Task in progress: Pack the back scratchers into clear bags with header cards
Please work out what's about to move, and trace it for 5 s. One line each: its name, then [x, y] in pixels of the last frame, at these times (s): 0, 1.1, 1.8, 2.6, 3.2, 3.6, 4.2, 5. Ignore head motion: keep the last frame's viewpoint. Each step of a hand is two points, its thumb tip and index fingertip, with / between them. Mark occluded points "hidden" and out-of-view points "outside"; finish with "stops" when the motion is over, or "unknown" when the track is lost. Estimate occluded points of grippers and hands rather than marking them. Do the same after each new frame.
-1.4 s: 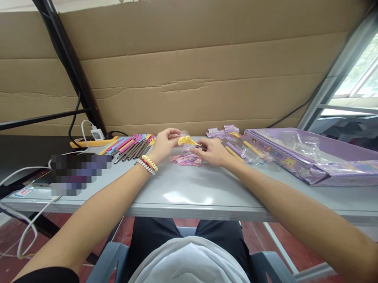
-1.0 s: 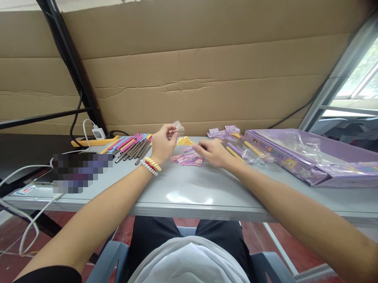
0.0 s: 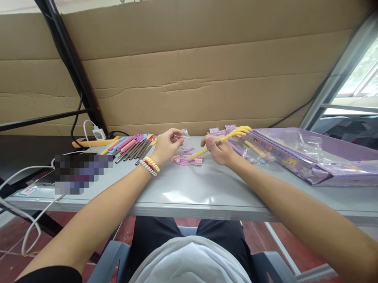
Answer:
yellow hand-shaped back scratcher: [220, 142] [212, 153] [210, 156] [224, 143] [223, 145] [229, 137] [238, 127] [215, 138]
clear plastic bag: [182, 134] [186, 141] [189, 138] [182, 136] [186, 140] [193, 140] [198, 136] [187, 134]
left hand: [185, 140]/[182, 136] [190, 145]/[189, 139] [188, 144]/[190, 137] [187, 149]/[185, 135] [187, 143]/[185, 136] [193, 161]/[196, 156] [164, 150]/[167, 150] [197, 140]/[203, 145]
right hand: [206, 138]/[206, 150] [193, 153]/[195, 159] [197, 156]/[197, 160] [208, 141]/[209, 146] [211, 135]/[209, 142] unknown

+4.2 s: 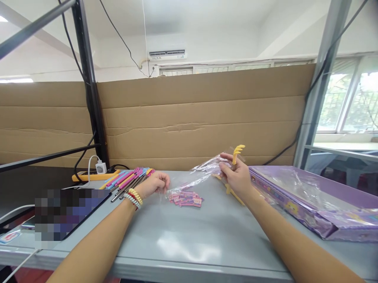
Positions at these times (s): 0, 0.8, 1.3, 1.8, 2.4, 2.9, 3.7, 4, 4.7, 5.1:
yellow hand-shaped back scratcher: [232, 167] [212, 179] [203, 191] [201, 188] [200, 184] [204, 184] [206, 182] [205, 184] [203, 184] [203, 187]
clear plastic bag: [196, 175] [185, 173] [172, 163] [156, 158] [171, 172] [170, 170] [171, 171] stops
left hand: [163, 189]/[166, 189] [195, 180]/[202, 184] [191, 181]/[188, 174] [177, 170]/[174, 172] [183, 172]/[181, 175] [181, 170]/[184, 173] [181, 171]/[186, 174] [184, 173]/[189, 178] [183, 170]/[193, 178] [178, 168]/[190, 180]
right hand: [219, 162]/[219, 156] [199, 186]/[195, 162] [189, 197]/[183, 172] unknown

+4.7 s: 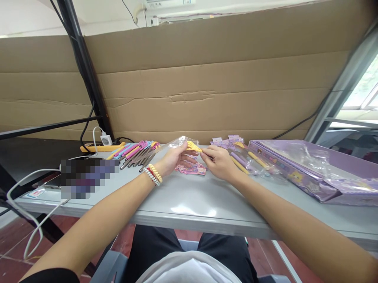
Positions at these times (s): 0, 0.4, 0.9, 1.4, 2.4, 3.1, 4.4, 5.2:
left hand: [188, 141]/[197, 149] [183, 139]/[195, 150] [181, 143]/[182, 142] [185, 144]/[186, 147] [183, 138]/[188, 144] [187, 142]/[191, 147] [183, 141]/[189, 147] [186, 140]/[193, 149]

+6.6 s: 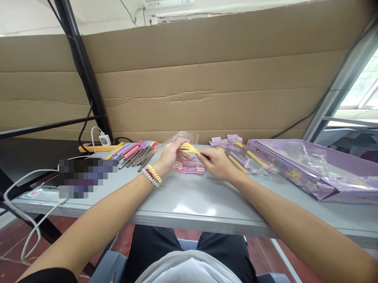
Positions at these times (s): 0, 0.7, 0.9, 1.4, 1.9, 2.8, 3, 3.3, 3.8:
clear plastic bag: [177, 139] [171, 146] [171, 145] [175, 145] [176, 144] [177, 143] stops
left hand: [182, 137]/[191, 142] [187, 147]/[190, 142] [187, 147]/[189, 141] [189, 147]/[193, 150] [191, 146]/[195, 151] [189, 142]/[192, 150] [190, 142]/[193, 151] stops
right hand: [199, 155]/[205, 164] [200, 156]/[204, 167] [200, 156]/[205, 165] [198, 158]/[203, 168] [200, 157]/[201, 164] [201, 154]/[201, 157] [201, 153]/[201, 157] [203, 152]/[202, 154] [202, 155]/[201, 158]

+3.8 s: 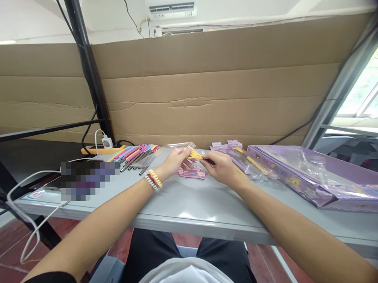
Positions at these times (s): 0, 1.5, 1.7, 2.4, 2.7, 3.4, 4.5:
yellow hand-shaped back scratcher: [209, 160] [209, 160] [209, 162] [207, 161] [206, 161] [205, 161] [210, 149]
left hand: [194, 147]/[196, 156] [197, 151]/[195, 160] [197, 153]/[195, 163] [191, 148]/[193, 151] [190, 146]/[192, 150] [187, 146]/[189, 150] [188, 143]/[186, 151]
right hand: [202, 159]/[201, 163] [203, 160]/[203, 163] [203, 161]/[204, 164] [201, 161]/[201, 164] [199, 161]/[199, 163] [199, 161]/[196, 161] [202, 154]/[211, 164]

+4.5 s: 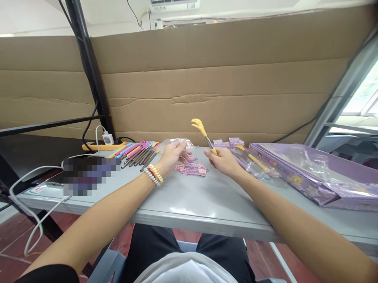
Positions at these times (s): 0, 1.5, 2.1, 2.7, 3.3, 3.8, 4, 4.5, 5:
yellow hand-shaped back scratcher: [211, 146] [227, 141] [224, 143] [213, 150] [212, 150] [214, 153] [219, 150] [237, 138] [216, 149]
clear plastic bag: [176, 145] [190, 144] [194, 149] [193, 153] [198, 158] [202, 167] [201, 164] [205, 155] [195, 164]
left hand: [190, 140]/[187, 148] [195, 152]/[197, 145] [195, 151]/[196, 148] [186, 149]/[176, 163] [199, 163]/[199, 165] [208, 177]/[210, 164] [205, 175]/[208, 161] [187, 151]/[192, 152] [181, 161]/[191, 158]
right hand: [203, 152]/[212, 161] [215, 155]/[225, 157] [215, 157]/[223, 158] [211, 160]/[218, 162] [211, 161]/[218, 161] [210, 166]/[218, 165] [210, 166]/[220, 165] [221, 155]/[232, 155] [211, 163]/[219, 163]

